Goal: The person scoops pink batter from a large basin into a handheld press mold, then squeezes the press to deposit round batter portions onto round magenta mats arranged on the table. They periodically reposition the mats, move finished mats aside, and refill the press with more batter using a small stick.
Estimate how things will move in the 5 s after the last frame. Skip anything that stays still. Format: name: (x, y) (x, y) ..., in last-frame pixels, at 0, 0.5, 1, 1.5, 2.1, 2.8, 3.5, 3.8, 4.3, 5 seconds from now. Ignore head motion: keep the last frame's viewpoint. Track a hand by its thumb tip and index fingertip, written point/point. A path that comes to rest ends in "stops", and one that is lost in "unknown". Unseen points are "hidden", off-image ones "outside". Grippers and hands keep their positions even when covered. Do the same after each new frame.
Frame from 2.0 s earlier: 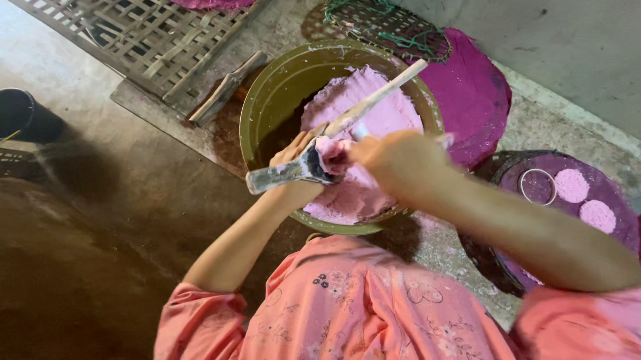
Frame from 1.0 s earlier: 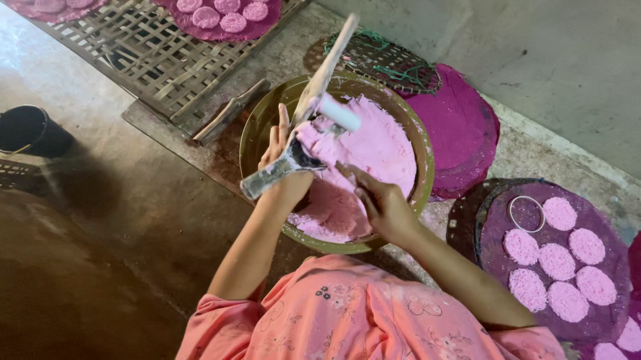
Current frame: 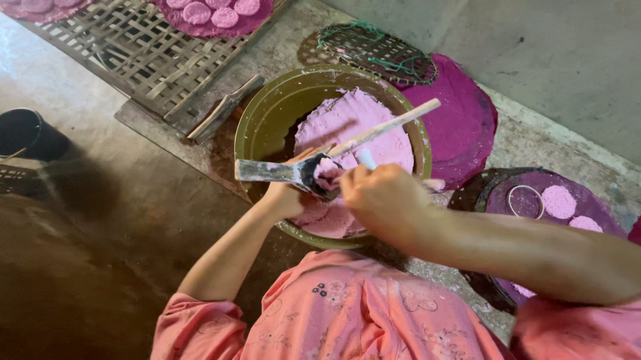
metal press mold with brass barrel: (312, 174) (288, 163) (284, 148) (341, 182) (486, 283) outside (489, 266) (545, 257) (508, 216) (515, 206)
wooden plunger with white piston: (361, 140) (310, 98) (293, 87) (417, 117) (603, 338) outside (553, 277) (618, 257) (550, 216) (553, 214)
small flat scooping stick: (431, 185) (313, 144) (328, 174) (329, 186) (331, 201) stops
round purple mesh mat with batter rounds: (553, 222) (553, 222) (553, 222) (553, 222) (553, 222) (573, 247) (548, 238) stops
round woven bamboo tray: hidden hidden hidden hidden (550, 239) (470, 249) (493, 264) (504, 272) stops
left hand: (331, 195)/(335, 159) (303, 154)/(291, 126) (288, 155)/(279, 115) (345, 202)/(357, 188) (494, 304)/(505, 293) (507, 181)/(502, 163) (493, 182)/(520, 174) (523, 182)/(547, 167) (471, 145)/(481, 150) (487, 138)/(496, 147)
right hand: (368, 196)/(365, 184) (355, 187)/(340, 157) (346, 192)/(335, 167) (428, 173)/(405, 130) (543, 335)/(600, 320) outside/(588, 312) (589, 323)/(518, 304) (628, 307)/(563, 309) (571, 253)/(538, 285) (560, 247)/(537, 261)

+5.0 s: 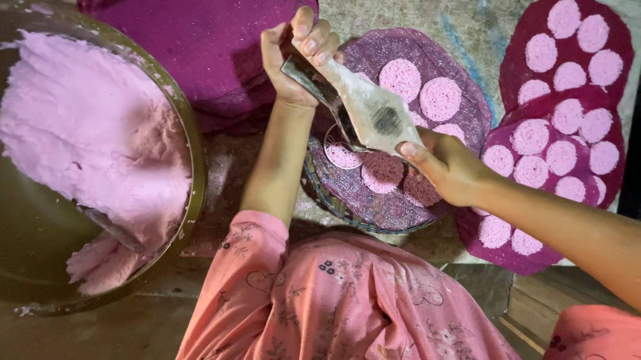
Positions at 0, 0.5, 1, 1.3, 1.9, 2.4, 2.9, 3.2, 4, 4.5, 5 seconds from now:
metal press mold with brass barrel: (343, 118) (346, 122) (332, 115) (425, 111) (504, 151) (278, 24) (233, 40) stops
wooden plunger with white piston: (379, 118) (386, 119) (371, 117) (472, 122) (542, 172) (249, 17) (207, 52) stops
thin shaping ring: (345, 149) (345, 149) (345, 149) (345, 149) (346, 142) (250, 178) hidden hidden hidden hidden hidden
round purple mesh mat with batter rounds: (401, 128) (401, 128) (401, 128) (401, 128) (401, 128) (401, 128) (395, 136) (386, 130) (392, 126) (377, 126) (376, 126)
left hand: (281, 24)/(295, 37) (288, 38)/(304, 47) (267, 20)/(301, 35) (339, 147)/(315, 99) (351, 161)/(324, 107) (266, 179)/(231, 147) (275, 166)/(261, 140) (295, 116)/(285, 95) (314, 89)/(296, 78) (305, 84)/(284, 66) (300, 85)/(285, 76)
right hand: (407, 144)/(401, 155) (414, 143)/(416, 168) (400, 149)/(387, 139) (470, 186)/(429, 152) (518, 219)/(483, 170) (269, 80)/(292, 52) (359, 33)/outside (465, 85)/(473, 77) (470, 100)/(481, 98) (455, 111)/(463, 109) (455, 114)/(463, 111)

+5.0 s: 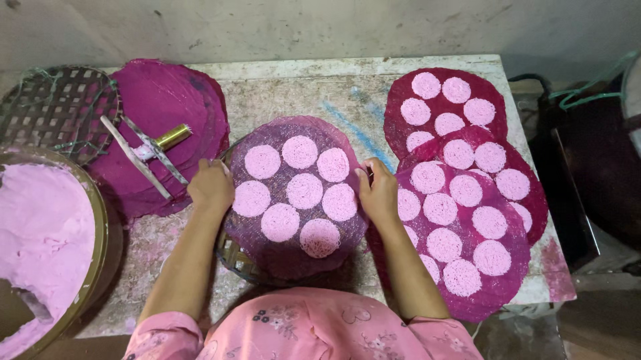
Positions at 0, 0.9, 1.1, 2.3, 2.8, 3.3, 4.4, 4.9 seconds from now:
metal press mold with brass barrel: (156, 147) (156, 147) (156, 147) (317, 142) (419, 184) (431, 201) (373, 205) (314, 186)
wooden plunger with white piston: (136, 158) (136, 158) (136, 158) (328, 139) (442, 197) (459, 210) (398, 215) (337, 186)
thin shaping ring: hidden (179, 271) (179, 271) (179, 271) (179, 271) (179, 271) (198, 262) (248, 217)
round purple mesh mat with batter rounds: (296, 192) (399, 114) (390, 118) stops
round magenta mesh mat: (165, 130) (165, 130) (165, 130) (159, 123) (142, 100) hidden (279, 196) (279, 196)
left hand: (230, 171)/(218, 167) (345, 87)/(334, 84) (260, 127)/(251, 117) (197, 160)/(180, 140) (125, 100)/(121, 92) unknown
right hand: (358, 170)/(365, 167) (463, 60)/(471, 46) (380, 94)/(383, 74) (326, 205)/(333, 177) (405, 244)/(415, 227) (415, 248)/(429, 225) (377, 270)/(376, 240) (358, 238)/(331, 224)

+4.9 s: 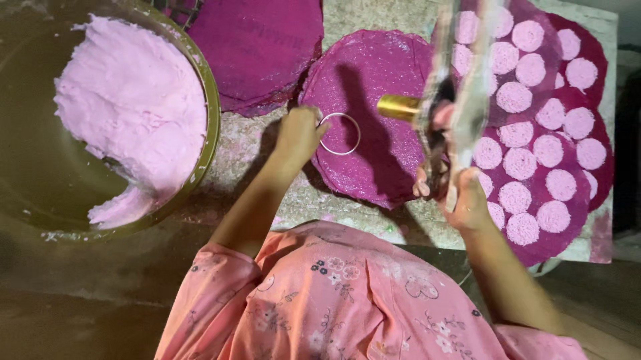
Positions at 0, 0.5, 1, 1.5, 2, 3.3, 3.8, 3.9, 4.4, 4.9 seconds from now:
metal press mold with brass barrel: (431, 112) (351, 134) (343, 134) (331, 122) (342, 120) (467, 156) (333, 251) (301, 264) (110, 187) (39, 172)
wooden plunger with white piston: (469, 115) (377, 108) (363, 114) (347, 106) (361, 103) (495, 152) (373, 278) (330, 295) (216, 169) (10, 92)
small flat scooping stick: (128, 175) (128, 175) (128, 175) (128, 175) (128, 175) (128, 175) (128, 175) (128, 175) (129, 158) (130, 146)
thin shaping ring: (339, 134) (339, 137) (339, 137) (339, 137) (339, 137) (365, 89) (358, 88) stops
left hand: (334, 120)/(323, 111) (266, 51)/(299, 66) (267, 61)/(291, 79) (251, 39)/(278, 62) (269, 38)/(295, 57) (389, 135)/(398, 56) (337, 269)/(361, 250) (313, 255)/(338, 245) (112, 200)/(140, 188) (67, 157)/(34, 135)
right hand: (475, 171)/(427, 156) (409, 119)/(411, 159) (387, 122)/(404, 155) (372, 117)/(378, 133) (387, 109)/(390, 120) (480, 198)/(453, 200) (409, 276)/(403, 214) (377, 277)/(375, 237) (262, 126)/(265, 125) (166, 167)/(169, 164)

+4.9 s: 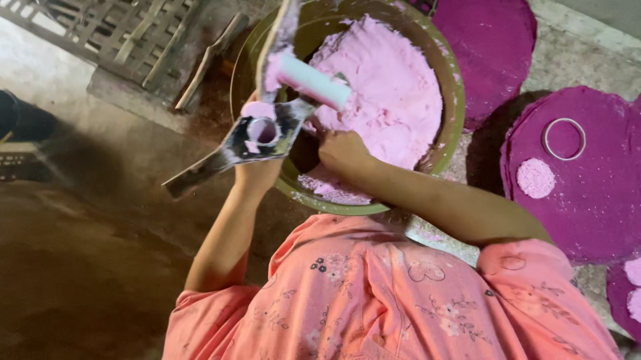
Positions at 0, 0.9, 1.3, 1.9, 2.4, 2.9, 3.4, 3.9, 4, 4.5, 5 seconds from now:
metal press mold with brass barrel: (262, 133) (281, 140) (279, 135) (353, 141) (346, 134) (333, 122) (339, 104) (357, 135) (348, 140) (337, 135) (313, 108)
wooden plunger with white piston: (278, 62) (301, 77) (300, 68) (402, 110) (392, 94) (386, 48) (376, 13) (417, 96) (410, 116) (406, 108) (363, 36)
small flat scooping stick: (312, 128) (363, 170) (366, 201) (383, 152) (385, 146) (388, 137) (389, 137) (395, 135) (386, 150) (399, 148) (359, 83)
left hand: (290, 127)/(273, 101) (307, 126)/(283, 93) (307, 126)/(282, 90) (359, 156)/(360, 119) (354, 140)/(356, 101) (340, 115)/(337, 73) (352, 94)/(338, 36) (364, 146)/(372, 98) (361, 157)/(372, 128) (358, 156)/(364, 120) (337, 103)/(335, 77)
right hand: (329, 155)/(331, 153) (387, 186)/(382, 172) (385, 237)/(378, 203) (408, 158)/(401, 154) (421, 158)/(406, 143) (399, 170)/(393, 131) (397, 154)/(394, 131) (409, 165)/(408, 159) (404, 173)/(401, 162) (437, 164)/(428, 149) (400, 141)/(393, 101)

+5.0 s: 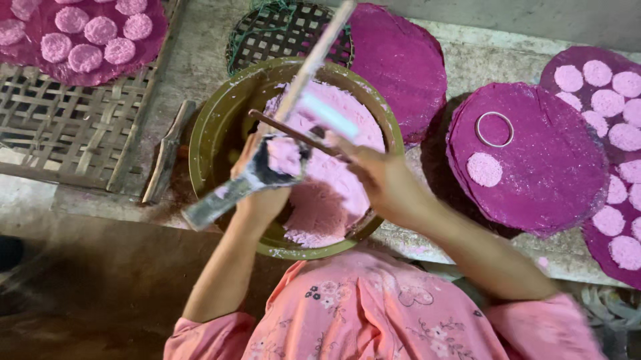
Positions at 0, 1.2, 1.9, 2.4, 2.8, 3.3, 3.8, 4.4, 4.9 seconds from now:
metal press mold with brass barrel: (270, 166) (397, 201) (510, 206) (608, 151) (614, 149) (542, 168) (525, 179) (486, 161) (489, 142)
wooden plunger with white piston: (295, 95) (507, 149) (622, 219) outside outside (608, 173) (582, 160) (520, 146) (527, 139)
small flat scooping stick: (301, 137) hidden (326, 208) stops
thin shaping ring: (495, 129) (495, 129) (495, 129) (495, 129) (485, 152) (492, 165) stops
round magenta mesh mat: (528, 157) (528, 157) (528, 157) (503, 160) (553, 136) stops
left hand: (291, 155)/(282, 135) (417, 226)/(419, 201) (542, 241)/(541, 221) (451, 120)/(428, 102) (452, 180)/(467, 162) (486, 162)/(476, 132) (498, 109)/(513, 90) (429, 98)/(443, 99) (452, 84)/(464, 88)
right hand: (354, 174)/(335, 143) (550, 141)/(493, 91) outside/(626, 188) (632, 237)/(581, 195) (635, 230)/(608, 191) (630, 228)/(548, 215) (617, 191)/(569, 210) (557, 166)/(544, 208) (558, 162)/(548, 188)

